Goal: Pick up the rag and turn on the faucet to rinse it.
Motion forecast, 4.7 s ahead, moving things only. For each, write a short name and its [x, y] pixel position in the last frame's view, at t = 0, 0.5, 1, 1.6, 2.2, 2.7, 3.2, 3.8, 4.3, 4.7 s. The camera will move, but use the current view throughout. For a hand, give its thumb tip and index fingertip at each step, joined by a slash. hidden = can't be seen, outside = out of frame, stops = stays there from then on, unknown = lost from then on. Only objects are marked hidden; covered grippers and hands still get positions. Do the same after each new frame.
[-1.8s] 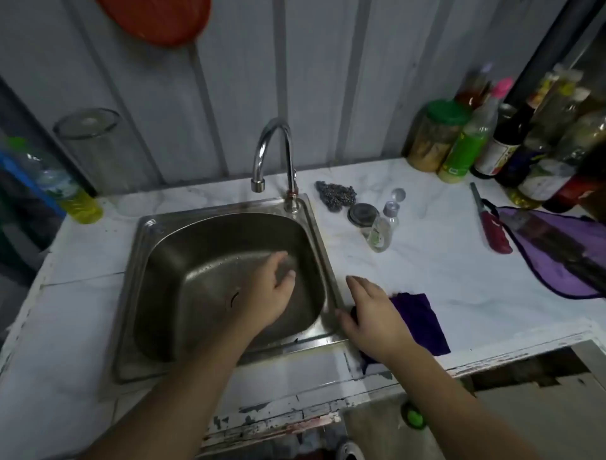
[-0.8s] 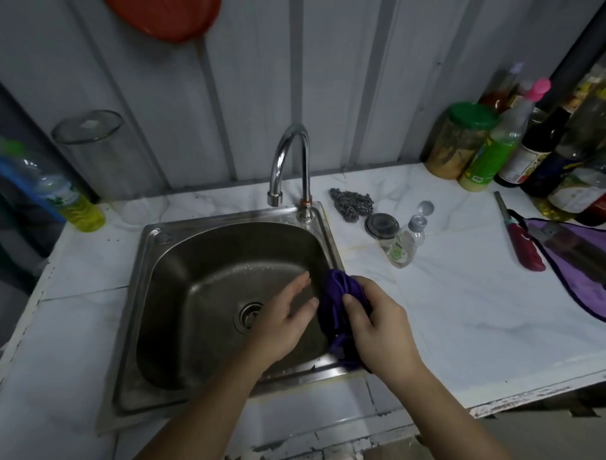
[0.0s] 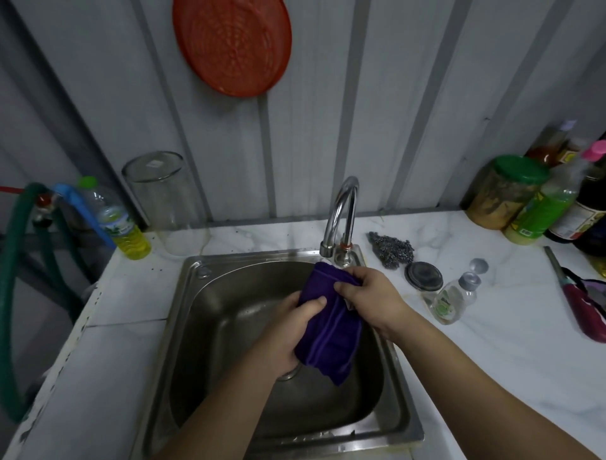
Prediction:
purple rag: [330, 324] [336, 304] [341, 288] [336, 284] [326, 292] [328, 293] [324, 294] [323, 293] [338, 292] [350, 302]
left hand: [328, 302]/[329, 296] [330, 293]/[329, 289] [323, 270]/[328, 274] [322, 266]/[329, 270] [312, 273]/[319, 277] [326, 273]/[322, 276] [316, 280]/[317, 279] [308, 272]/[313, 276] [333, 290]/[332, 285] [346, 295]/[347, 300]
right hand: [336, 284]/[331, 281] [372, 239]/[364, 222] [367, 246]/[344, 218] [361, 254]/[354, 228] [357, 259]/[359, 225] [357, 255]/[360, 223] [357, 245]/[358, 236] [353, 244]/[351, 228] [337, 306]/[338, 302] [343, 320]/[349, 323]

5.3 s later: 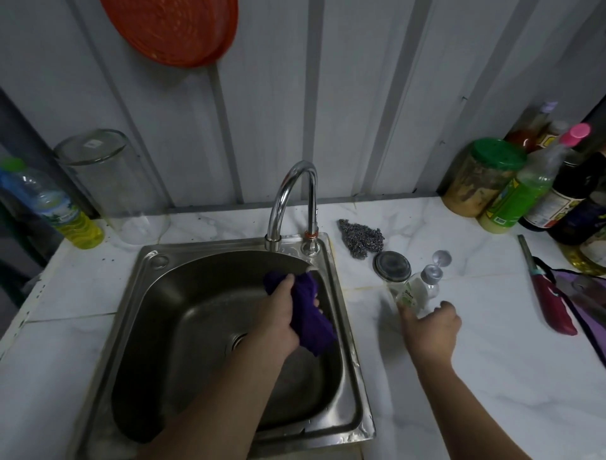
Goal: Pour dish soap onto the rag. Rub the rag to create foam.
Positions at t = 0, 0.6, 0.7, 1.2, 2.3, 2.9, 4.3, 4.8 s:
purple rag: [306, 311] [343, 295] [343, 296] [325, 314] [310, 311] [299, 310] [284, 316] [258, 318]
small clear dish soap bottle: [417, 292] [418, 284] [407, 283] [347, 278] [330, 274] [415, 300] [410, 300] [410, 300]
left hand: [300, 279]/[311, 289] [338, 275]/[348, 280] [336, 280]/[349, 286] [313, 290]/[328, 295] [303, 287]/[314, 291] [306, 293]/[303, 292] [283, 305]/[293, 310] [238, 291]/[260, 309]
right hand: [400, 305]/[435, 308] [402, 295]/[414, 282] [398, 299]/[405, 277] [384, 262]/[359, 253] [368, 262]/[347, 248] [400, 307]/[412, 303] [283, 282]/[288, 285] [231, 322]/[248, 323]

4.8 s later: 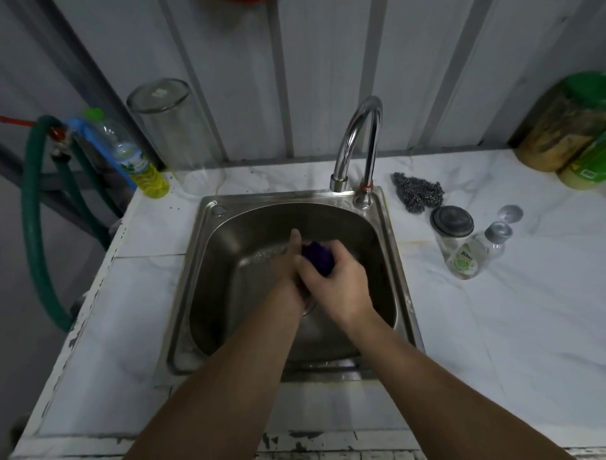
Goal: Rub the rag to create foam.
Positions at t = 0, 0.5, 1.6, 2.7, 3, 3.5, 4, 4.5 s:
purple rag: [318, 260] [311, 259] [292, 247] [309, 268] [299, 267] [300, 244] [307, 261] [289, 278]
left hand: [297, 236]/[318, 254] [294, 250]/[312, 258] [276, 240]/[303, 254] [296, 241]/[307, 246] [293, 246]/[303, 251] [281, 222]/[303, 243] [300, 244]/[309, 244] [276, 251]/[300, 259]
right hand: [297, 258]/[310, 262] [296, 247]/[299, 267] [294, 224]/[293, 232] [320, 230]/[313, 253] [309, 232]/[303, 254] [302, 211]/[299, 237] [310, 220]/[323, 234] [269, 247]/[280, 265]

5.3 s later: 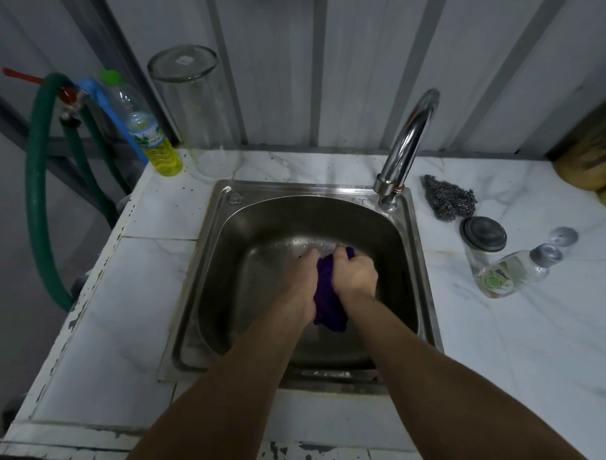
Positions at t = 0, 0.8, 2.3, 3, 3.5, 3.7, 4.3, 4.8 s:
purple rag: [329, 292] [315, 289] [332, 267] [325, 274] [325, 251] [353, 269] [364, 251] [362, 240]
left hand: [323, 258]/[335, 266] [314, 244]/[317, 256] [303, 245]/[314, 260] [312, 226]/[331, 246] [323, 233]/[341, 246] [345, 229]/[365, 244] [373, 232]/[364, 232] [364, 202]/[369, 215]
right hand: [341, 246]/[333, 263] [328, 250]/[317, 273] [342, 227]/[332, 244] [320, 244]/[322, 257] [341, 226]/[335, 248] [369, 213]/[362, 233] [397, 206]/[382, 222] [420, 151]/[406, 154]

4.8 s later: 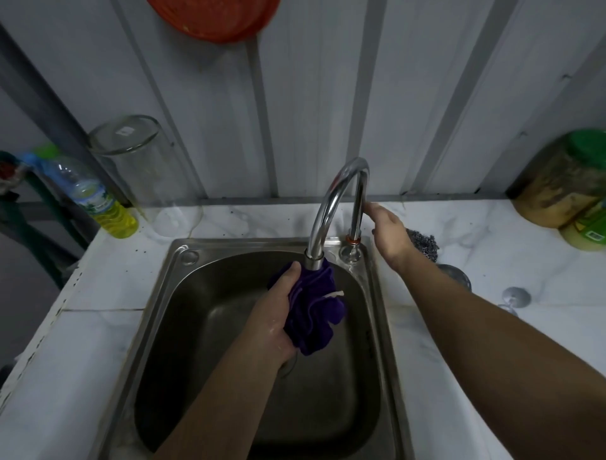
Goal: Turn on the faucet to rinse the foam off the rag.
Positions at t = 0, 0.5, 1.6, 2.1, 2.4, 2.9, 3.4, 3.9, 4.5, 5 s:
purple rag: [312, 306] [318, 301] [318, 306] [318, 310] [315, 310] [309, 298] [308, 322] [309, 322] [311, 322] [308, 300]
left hand: [310, 266]/[320, 276] [314, 264]/[322, 273] [314, 267]/[326, 277] [311, 272]/[322, 282] [298, 267]/[317, 284] [304, 293]/[320, 300] [296, 304]/[309, 307] [304, 288]/[311, 299] [304, 282]/[302, 288] [303, 286]/[314, 296]
right hand: [369, 205]/[359, 206] [360, 210]/[348, 208] [375, 219]/[367, 218] [375, 220]/[369, 213] [348, 251]/[351, 245] [287, 305]/[304, 286] [318, 282]/[305, 294] [284, 322]/[297, 326] [327, 285]/[321, 296] [288, 285]/[293, 309]

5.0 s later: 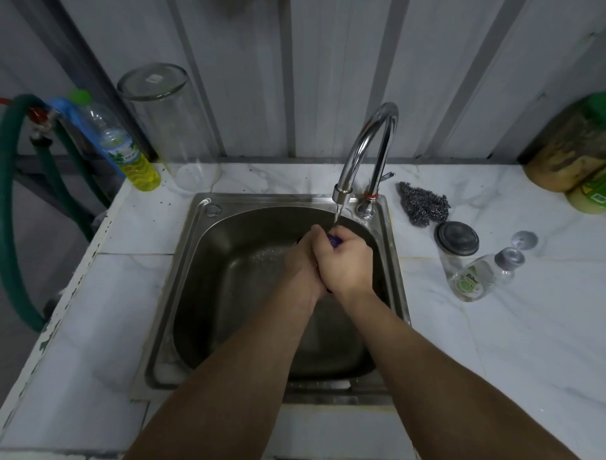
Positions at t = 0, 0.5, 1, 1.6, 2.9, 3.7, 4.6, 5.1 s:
purple rag: [331, 243] [326, 266] [333, 270] [322, 244] [328, 271] [330, 280] [330, 250] [330, 269]
left hand: [326, 232]/[336, 241] [310, 220]/[316, 235] [329, 241]/[331, 242] [302, 227]/[335, 245] [325, 237]/[330, 243] [325, 230]/[340, 235] [320, 234]/[336, 255] [324, 244]/[338, 248]
right hand: [316, 226]/[319, 249] [336, 245]/[325, 253] [343, 235]/[333, 246] [315, 237]/[318, 240] [334, 237]/[330, 245] [327, 217]/[325, 230] [315, 261]/[314, 264] [338, 224]/[331, 245]

